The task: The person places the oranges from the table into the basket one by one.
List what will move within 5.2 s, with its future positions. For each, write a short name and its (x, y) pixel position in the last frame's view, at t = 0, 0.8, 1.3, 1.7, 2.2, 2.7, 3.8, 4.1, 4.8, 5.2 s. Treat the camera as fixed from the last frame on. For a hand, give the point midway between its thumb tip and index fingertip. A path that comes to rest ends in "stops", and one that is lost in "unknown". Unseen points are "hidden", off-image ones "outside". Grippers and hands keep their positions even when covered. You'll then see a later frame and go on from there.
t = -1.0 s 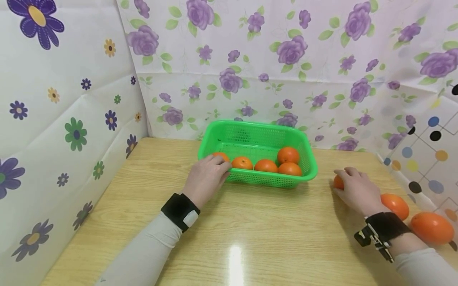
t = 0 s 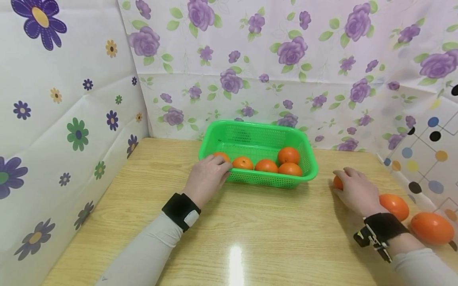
orange: (343, 183) (343, 182) (337, 174) (329, 165) (326, 162) (327, 160) (314, 158) (305, 154) (290, 152) (286, 152)
right hand: (328, 181) (328, 180) (324, 172) (315, 164) (313, 163) (314, 161) (302, 160) (293, 155) (278, 153) (273, 154)

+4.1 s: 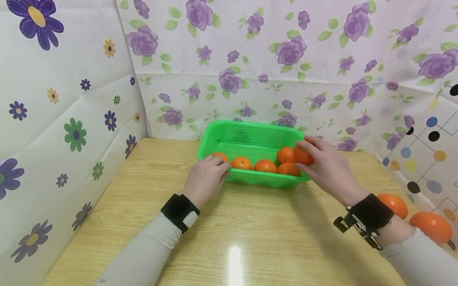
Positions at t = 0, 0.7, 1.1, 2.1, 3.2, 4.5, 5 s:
orange: (304, 154) (289, 152) (285, 152) (275, 146) (263, 148) (263, 154) (261, 153)
right hand: (292, 155) (277, 153) (272, 154) (264, 147) (253, 147) (254, 152) (253, 152)

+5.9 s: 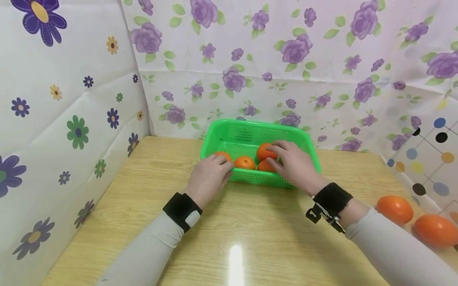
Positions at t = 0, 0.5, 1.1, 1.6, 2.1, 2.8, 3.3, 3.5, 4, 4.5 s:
right hand: (263, 155) (271, 158) (275, 159) (278, 157) (293, 159) (316, 167) (328, 172) (332, 173) (342, 179) (348, 183)

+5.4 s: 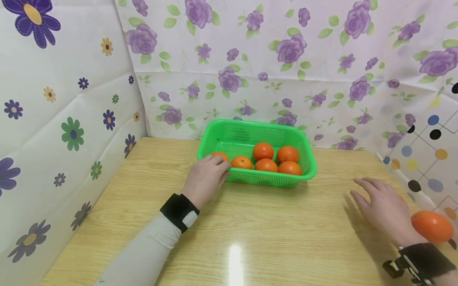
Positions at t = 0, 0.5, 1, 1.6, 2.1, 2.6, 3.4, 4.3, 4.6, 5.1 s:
orange: hidden hidden hidden hidden (387, 204) (383, 203) (380, 201) (377, 199) (373, 198) (366, 194)
orange: (432, 226) (432, 226) (437, 228) (444, 238) (446, 242) (451, 256) hidden hidden hidden hidden
right hand: (347, 186) (351, 186) (360, 188) (365, 190) (369, 196) (366, 196) (364, 195) (361, 194) (357, 193) (348, 192)

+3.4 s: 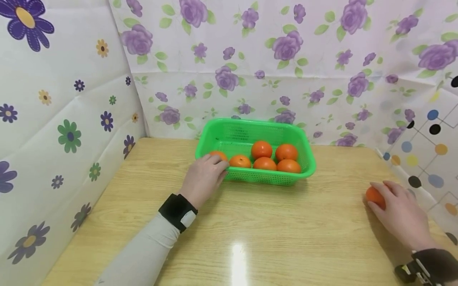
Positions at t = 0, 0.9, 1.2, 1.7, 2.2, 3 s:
orange: (379, 198) (376, 196) (371, 195) (362, 191) (359, 189) (332, 158)
right hand: (363, 192) (360, 191) (356, 190) (347, 190) (345, 188) (321, 156)

